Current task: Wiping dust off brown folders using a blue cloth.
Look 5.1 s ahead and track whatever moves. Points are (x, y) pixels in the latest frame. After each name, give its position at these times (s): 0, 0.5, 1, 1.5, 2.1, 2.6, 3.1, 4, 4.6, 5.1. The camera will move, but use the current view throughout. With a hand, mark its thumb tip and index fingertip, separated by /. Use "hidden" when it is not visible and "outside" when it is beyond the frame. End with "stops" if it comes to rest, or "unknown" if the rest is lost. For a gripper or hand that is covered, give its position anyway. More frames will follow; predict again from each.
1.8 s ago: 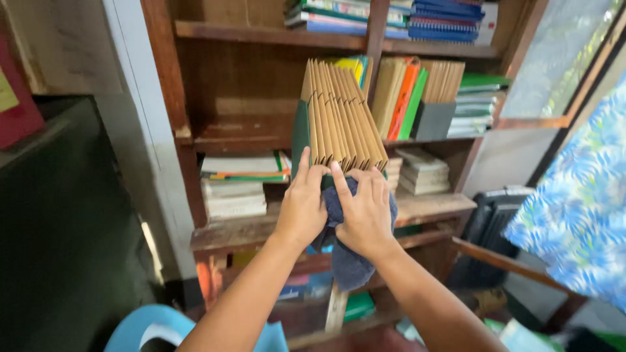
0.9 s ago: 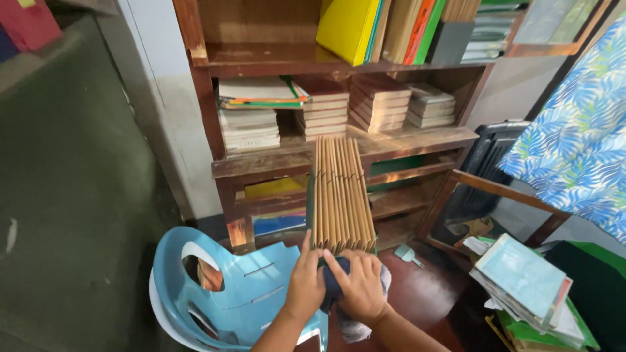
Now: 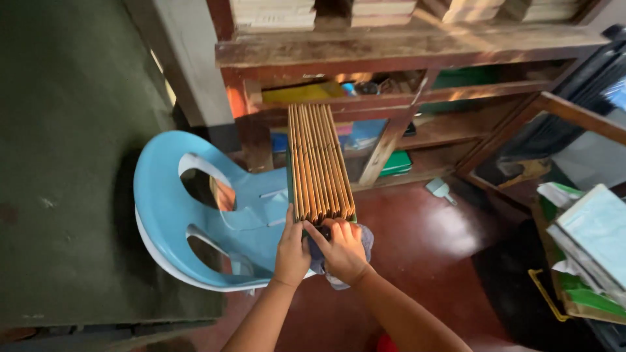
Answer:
green file box of brown folders: (319, 166) (311, 166) (307, 166) (303, 162) (328, 165) (328, 170) (318, 178) (319, 189) stops
blue cloth: (340, 254) (327, 246) (330, 246) (309, 154) (340, 166) (327, 184) (331, 195) (358, 189) (383, 181) (323, 237)
left hand: (304, 236)/(306, 225) (301, 237)/(300, 235) (300, 237)/(300, 234) (327, 202)/(302, 179) (334, 212)/(336, 208) (282, 194)/(293, 174) (309, 209)/(294, 167) (311, 189)/(310, 182) (319, 186)/(313, 181) (323, 195)/(310, 184)
right hand: (330, 239)/(304, 221) (321, 251)/(300, 229) (333, 240)/(320, 220) (306, 176)/(303, 155) (337, 191)/(338, 170) (326, 215)/(319, 189) (339, 219)/(337, 195) (359, 215)/(364, 194) (374, 196)/(386, 180) (315, 261)/(311, 248)

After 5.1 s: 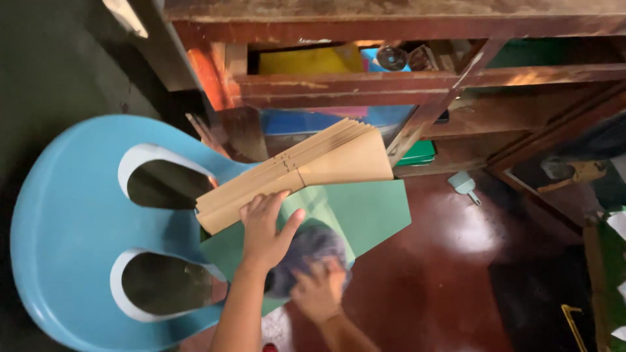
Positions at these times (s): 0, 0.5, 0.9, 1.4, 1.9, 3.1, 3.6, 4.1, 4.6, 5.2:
green file box of brown folders: (305, 203) (303, 211) (299, 210) (303, 208) (305, 201) (265, 210) (270, 202) (246, 196) (287, 167) (324, 129)
blue cloth: (311, 254) (321, 207) (364, 230) (318, 251) (319, 205) (305, 172) (353, 186) (327, 192) (363, 127) (387, 121)
left hand: (306, 213)/(291, 193) (310, 220)/(274, 181) (312, 222)/(297, 199) (306, 218)/(296, 197) (311, 219)/(298, 210) (288, 198)/(287, 208) (330, 132)/(316, 138) (267, 129)/(281, 68) (256, 93)/(271, 75) (330, 64)/(328, 67)
right hand: (298, 283)/(294, 268) (304, 224)/(311, 219) (360, 243)/(373, 232) (302, 273)/(306, 261) (311, 224)/(315, 222) (331, 216)/(324, 183) (364, 209)/(363, 171) (306, 213)/(329, 150) (325, 160)/(362, 83) (361, 140)/(378, 76)

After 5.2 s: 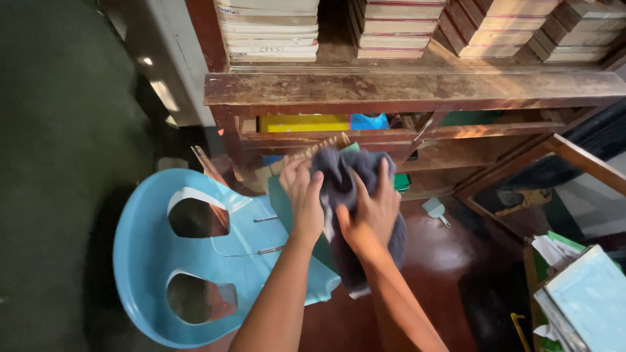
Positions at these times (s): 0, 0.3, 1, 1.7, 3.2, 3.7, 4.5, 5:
green file box of brown folders: (318, 205) (325, 199) (327, 194) (330, 205) (287, 229) (295, 223) (289, 232) (285, 228)
blue cloth: (357, 196) (360, 198) (357, 192) (374, 179) (324, 211) (292, 244) (290, 214) (303, 243)
left hand: (321, 171)/(319, 166) (326, 158)/(321, 153) (321, 156)/(323, 148) (349, 174)/(335, 148) (277, 240)/(269, 219) (259, 228)/(268, 218) (257, 241)/(262, 233) (257, 221)/(267, 230)
right hand: (341, 206)/(350, 170) (334, 224)/(338, 205) (332, 219)/(333, 194) (343, 204)/(359, 151) (323, 229)/(333, 201) (269, 265)/(267, 241) (279, 231)/(272, 205) (287, 250)/(298, 232)

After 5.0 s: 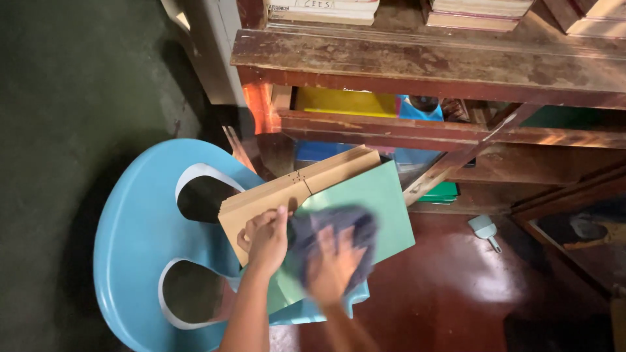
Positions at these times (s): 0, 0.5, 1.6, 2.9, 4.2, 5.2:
green file box of brown folders: (315, 223) (307, 232) (326, 236) (318, 251) stops
blue cloth: (333, 242) (381, 218) (391, 241) (369, 266) (336, 246) (428, 265)
left hand: (284, 209)/(294, 221) (282, 220)/(295, 232) (307, 278)/(310, 268) (315, 297)/(319, 278) (306, 282)/(299, 263) (306, 277)/(302, 263)
right hand: (313, 247)/(329, 229) (366, 225)/(374, 203) (369, 259)/(378, 242) (366, 294)/(357, 267) (324, 268)/(323, 244) (440, 265)/(453, 244)

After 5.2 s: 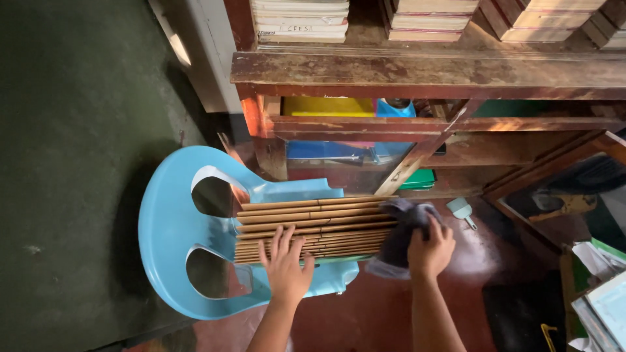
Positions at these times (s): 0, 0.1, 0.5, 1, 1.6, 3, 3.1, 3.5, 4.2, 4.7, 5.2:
green file box of brown folders: (315, 233) (252, 231) stops
blue cloth: (406, 235) (404, 236) (373, 218) (389, 218) (395, 192) (377, 230) (374, 227) (371, 221) (404, 221) (340, 211) (352, 197)
brown folder with elastic cord: hidden hidden (305, 205) (318, 208) (320, 196) (355, 235) (355, 232) (352, 227) (361, 236) (366, 238) (365, 233)
left hand: (308, 253)/(303, 242) (311, 242)/(305, 238) (299, 219)/(297, 208) (312, 211)/(307, 206) (330, 193)/(321, 196) (332, 193)/(326, 176) (323, 202)/(305, 179) (292, 222)/(266, 210) (291, 215)/(282, 202) (289, 218)/(285, 211) (292, 213)/(286, 208)
right hand: (416, 233)/(424, 216) (414, 230)/(422, 211) (359, 231)/(361, 208) (383, 229)/(391, 207) (379, 214)/(383, 182) (358, 245)/(353, 215) (353, 242)/(350, 213) (358, 236)/(351, 209) (396, 219)/(402, 204) (339, 227)/(342, 217) (360, 186)/(372, 183)

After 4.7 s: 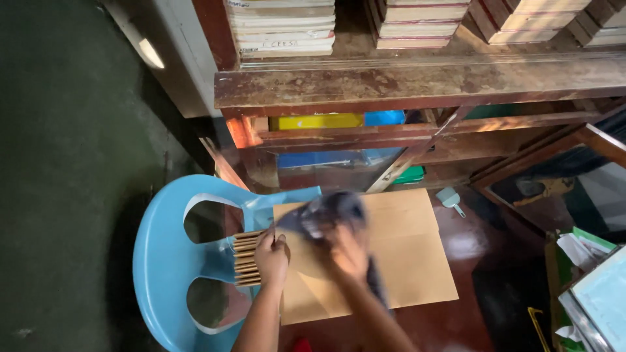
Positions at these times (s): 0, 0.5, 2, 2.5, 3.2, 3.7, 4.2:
blue cloth: (335, 227) (346, 220) (455, 175) (350, 240) (409, 214) (378, 205) (305, 252)
brown folder with elastic cord: (362, 254) (361, 250) (351, 208) (351, 235) stops
left hand: (282, 238)/(278, 230) (285, 233)/(279, 228) (280, 227)/(286, 229) (275, 255)/(271, 251) (281, 265)/(273, 243) stops
right hand: (334, 244)/(337, 233) (354, 209)/(366, 203) (447, 209)/(468, 187) (350, 266)/(364, 239) (404, 224)/(407, 205) (379, 227)/(386, 206) (311, 260)/(304, 244)

